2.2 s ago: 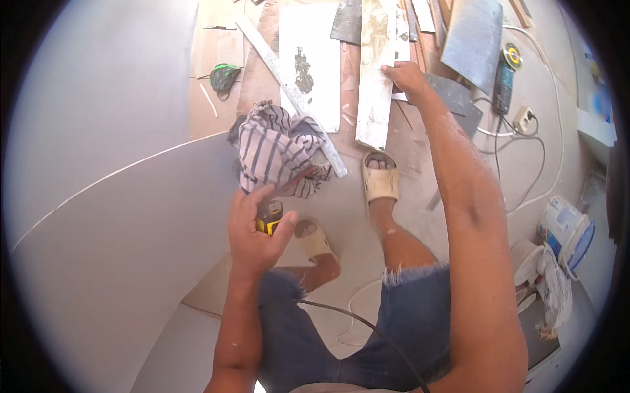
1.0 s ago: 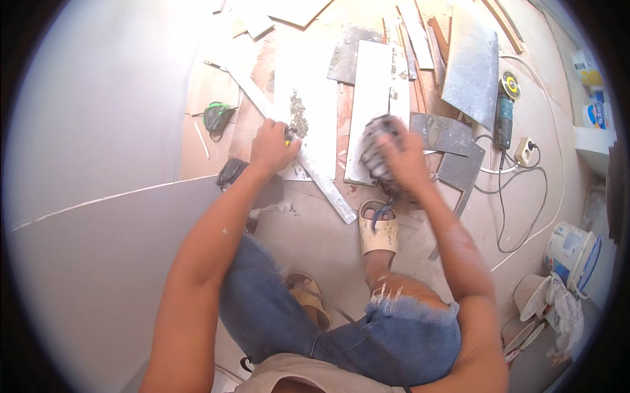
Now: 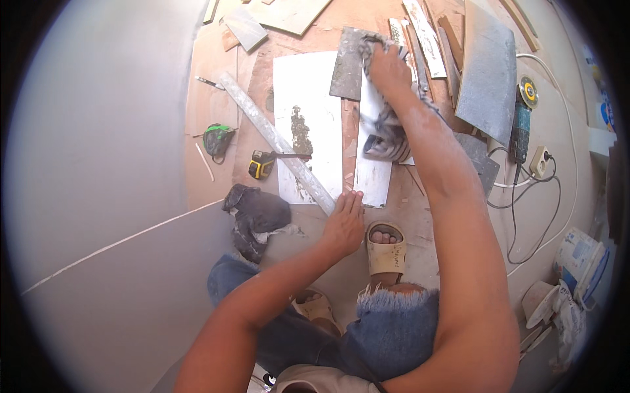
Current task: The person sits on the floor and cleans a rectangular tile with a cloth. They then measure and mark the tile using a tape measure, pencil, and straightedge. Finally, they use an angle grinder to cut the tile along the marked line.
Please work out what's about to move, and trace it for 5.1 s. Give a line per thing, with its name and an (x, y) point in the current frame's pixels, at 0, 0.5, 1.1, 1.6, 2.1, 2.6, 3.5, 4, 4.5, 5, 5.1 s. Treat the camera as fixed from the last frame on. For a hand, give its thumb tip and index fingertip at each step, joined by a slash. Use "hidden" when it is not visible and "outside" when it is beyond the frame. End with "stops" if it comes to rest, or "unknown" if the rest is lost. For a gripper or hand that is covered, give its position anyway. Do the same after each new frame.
striped cloth: (384, 113) (410, 189) (364, 122) (366, 122) (372, 135) (383, 105) (366, 92) (377, 87) (376, 74) (371, 87) (371, 62)
left hand: (358, 224)/(359, 204) (356, 218)/(358, 199) (317, 231)/(314, 206) (306, 231)/(302, 205) (324, 229)/(322, 202) (360, 214)/(365, 189) (372, 202)/(368, 173) stops
right hand: (376, 55)/(380, 53) (381, 164)/(389, 167) (357, 113)/(370, 87) (369, 105)/(375, 87) (370, 116)/(379, 103) (380, 60)/(390, 60) (352, 62)/(354, 58) (361, 55)/(365, 47) (373, 25)/(380, 12) (370, 63)/(354, 49) (374, 32)/(360, 20)

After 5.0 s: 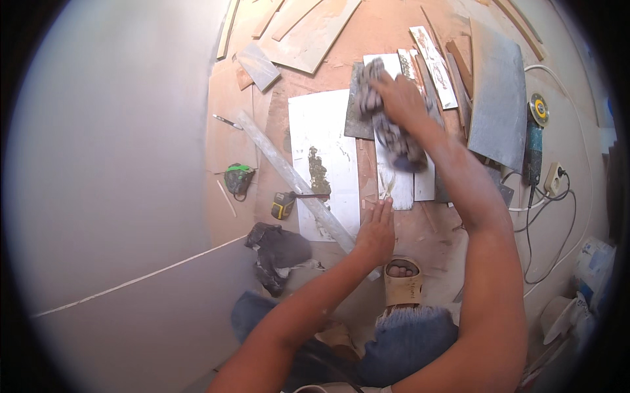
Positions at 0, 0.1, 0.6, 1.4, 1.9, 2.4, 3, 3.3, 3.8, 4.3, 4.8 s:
long white rectangular tile: (391, 162) (391, 162) (391, 162) (391, 162) (409, 158) (413, 168) (482, 202) (472, 309) (469, 321) (436, 270) (367, 172)
striped cloth: (389, 123) (388, 96) (392, 189) (404, 230) (461, 284) (457, 293) (487, 262) (519, 236) (494, 236) (501, 252) (457, 273)
left hand: (388, 241)/(389, 209) (390, 239)/(389, 209) (387, 243)/(389, 217) (352, 241)/(348, 212) (393, 163)/(404, 151) (400, 155)/(396, 152) (438, 147)/(424, 122) (411, 205)/(401, 184) (406, 218)/(397, 198) (384, 170)/(379, 155) (284, 130)/(289, 124)
right hand: (386, 98)/(370, 85) (388, 64)/(374, 52) (397, 180)/(390, 164) (406, 216)/(395, 204) (469, 284)/(469, 265) (464, 290)/(466, 270) (463, 247)/(486, 224) (493, 179)/(507, 148) (487, 176)/(485, 148) (485, 196)/(494, 157) (463, 253)/(469, 240)

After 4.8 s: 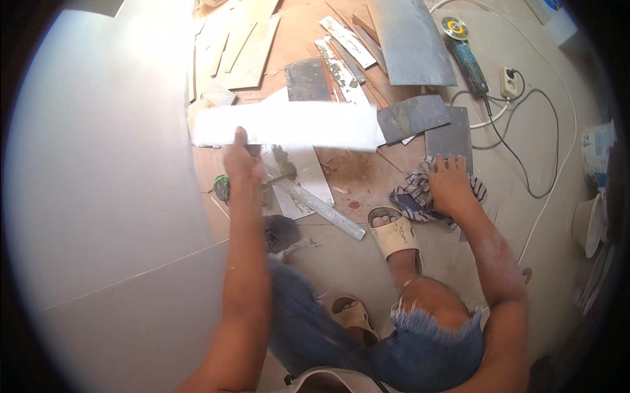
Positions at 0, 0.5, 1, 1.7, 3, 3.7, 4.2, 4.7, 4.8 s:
long white rectangular tile: (287, 125) (348, 127) (344, 130) (336, 128) stops
striped cloth: (428, 195) (460, 184) stops
dark grey and white cloth: (282, 234) (282, 234) (282, 234) (283, 227) (310, 203) (325, 116) (337, 134) (403, 196) (424, 186)
left hand: (237, 129)/(242, 126) (315, 160)/(325, 154) (300, 221)/(283, 218) (243, 207)/(262, 205) (292, 173)/(317, 174) (362, 215)/(352, 196) (370, 224)/(352, 196) (304, 224)/(289, 221) (294, 228)/(276, 220)
right hand: (435, 181)/(435, 166) (345, 141)/(347, 144) (347, 116)/(355, 118) (301, 173)/(303, 168) (316, 204)/(308, 171) (317, 119)/(312, 98) (335, 140)/(330, 129) (385, 183)/(386, 178) (345, 168)/(349, 162)

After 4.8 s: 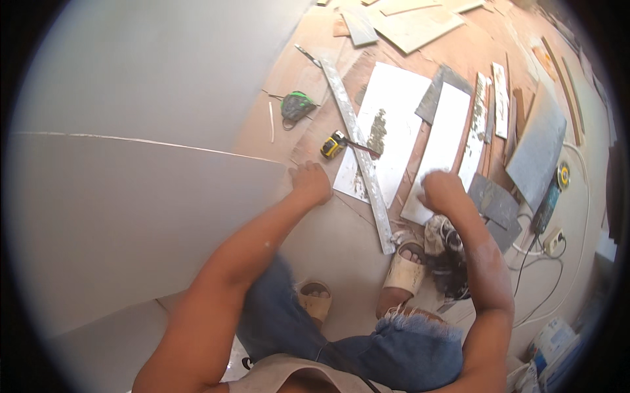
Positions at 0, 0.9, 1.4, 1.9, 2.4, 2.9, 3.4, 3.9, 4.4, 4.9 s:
yellow and black tape measure: (334, 144) (334, 144) (334, 144) (334, 144) (334, 144) (334, 144) (334, 144) (333, 140) (357, 151) (391, 230)
black and white marker pen: (308, 55) (298, 62) (442, 229) (464, 264) (440, 256) (422, 235) (405, 240) (435, 234) (373, 223) (429, 216)
long metal straightedge: (361, 152) (361, 152) (361, 152) (361, 152) (361, 152) (361, 152) (361, 152) (361, 152) (352, 174) (339, 134)
left hand: (329, 196)/(316, 174) (328, 202)/(322, 175) (354, 226)/(348, 207) (411, 256)/(409, 240) (408, 254)/(405, 244) (401, 239)/(408, 233) (398, 245)/(395, 236) (337, 148)/(321, 132) (347, 129)/(371, 129) (407, 237)/(398, 224)
right hand: (421, 192)/(426, 189) (315, 74)/(314, 70) (427, 218)/(420, 220) (457, 252)/(453, 254) (433, 247)/(430, 249) (425, 239)/(429, 235) (412, 241)/(416, 237) (435, 238)/(439, 236) (374, 231)/(374, 226) (411, 223)/(413, 224)

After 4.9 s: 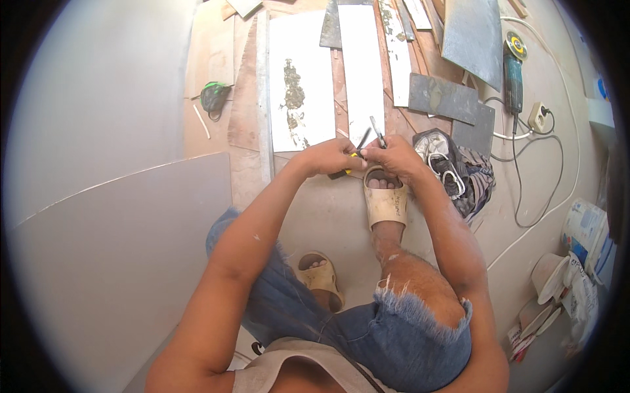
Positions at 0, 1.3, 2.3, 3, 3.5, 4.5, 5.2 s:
yellow and black tape measure: (345, 165) (307, 160) (301, 162) (299, 163) (298, 137) (289, 35) (291, 36)
black and white marker pen: (378, 135) (423, 104) (377, 128) (375, 128) (441, 85) outside (360, 1)
left hand: (364, 165)/(354, 158) (325, 148)/(308, 150) (318, 148)/(303, 151) (318, 148)/(302, 152) (321, 118)/(304, 122) (305, 22)/(291, 29) (305, 23)/(292, 27)
right hand: (364, 150)/(369, 151) (410, 109)/(406, 123) (361, 135)/(367, 135) (360, 134)/(367, 136) (422, 79)/(424, 82) outside/(361, 2) (346, 6)/(349, 10)

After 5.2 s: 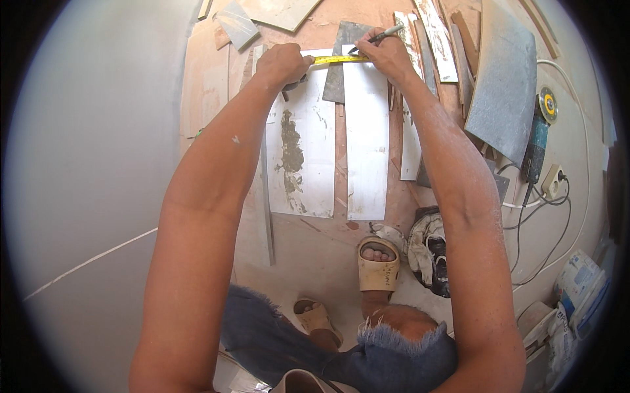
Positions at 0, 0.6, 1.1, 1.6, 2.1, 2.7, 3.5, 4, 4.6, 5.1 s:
striped cloth: (475, 257) (475, 257) (475, 257) (488, 265) (444, 257) (457, 246) (455, 243) (459, 252) (459, 259) (435, 250)
yellow and black tape measure: (292, 79) (288, 91) (296, 230) (331, 256) (367, 281) (362, 285) (339, 272) (332, 272) (337, 271) hidden
black and white marker pen: (376, 38) (429, 94) (433, 304) (403, 330) stops
left hand: (310, 61)/(295, 64) (312, 69)/(295, 77) (313, 200)/(310, 213) (350, 232)/(353, 236) (384, 251)/(380, 256) (389, 267)/(377, 265) (365, 251)/(353, 246) (357, 256)/(340, 253) (372, 253)/(356, 254) (389, 207)/(414, 223)
right hand: (359, 44)/(363, 46) (439, 82)/(433, 94) (423, 294)/(432, 293) (510, 278)/(507, 265) (422, 276)/(409, 255) (430, 251)/(434, 240) (423, 262)/(427, 262) (430, 266)/(429, 254) (472, 258)/(469, 247) (395, 268)/(415, 235)

